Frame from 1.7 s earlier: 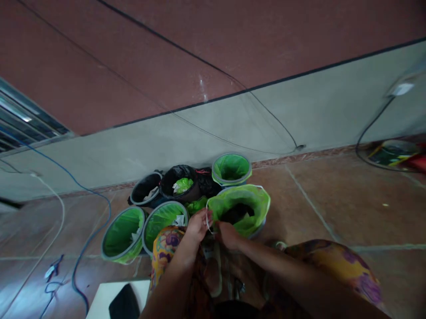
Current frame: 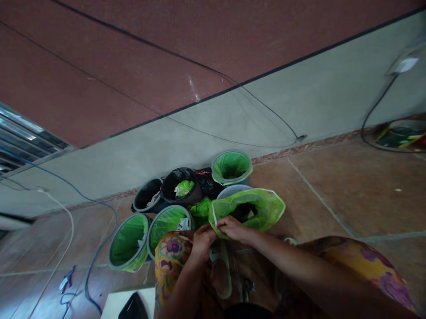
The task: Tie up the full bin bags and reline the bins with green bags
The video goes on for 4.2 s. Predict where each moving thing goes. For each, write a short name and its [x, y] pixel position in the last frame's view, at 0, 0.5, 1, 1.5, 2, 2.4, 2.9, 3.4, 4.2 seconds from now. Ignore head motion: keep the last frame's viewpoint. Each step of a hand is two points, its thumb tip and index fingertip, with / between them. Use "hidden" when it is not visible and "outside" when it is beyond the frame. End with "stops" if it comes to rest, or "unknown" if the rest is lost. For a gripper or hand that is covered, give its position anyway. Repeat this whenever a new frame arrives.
green bin bag with white drawstring: [248, 210] [234, 212] [240, 215] [241, 216] [243, 217] [243, 214] [237, 209] stops
left hand: [219, 231]/[215, 226] [208, 228]/[208, 224] [206, 229]/[208, 229] [214, 197]/[215, 199] [226, 175]/[225, 175] [231, 196]/[235, 193] unknown
right hand: [221, 232]/[215, 236] [239, 196]/[236, 196] unknown

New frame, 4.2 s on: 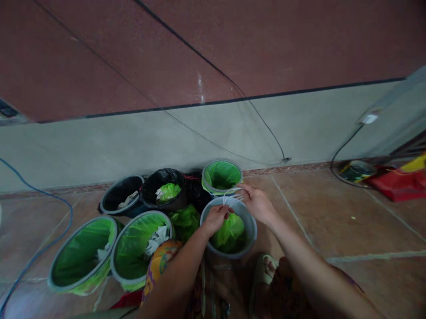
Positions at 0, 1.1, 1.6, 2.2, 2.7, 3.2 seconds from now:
left hand: [229, 205]/[233, 214] [230, 207]/[227, 214] [229, 219]/[234, 219] [220, 216]/[226, 201] [223, 210]/[225, 214] [219, 212]/[224, 210]
right hand: [244, 191]/[236, 185] [233, 212]/[229, 215] unknown

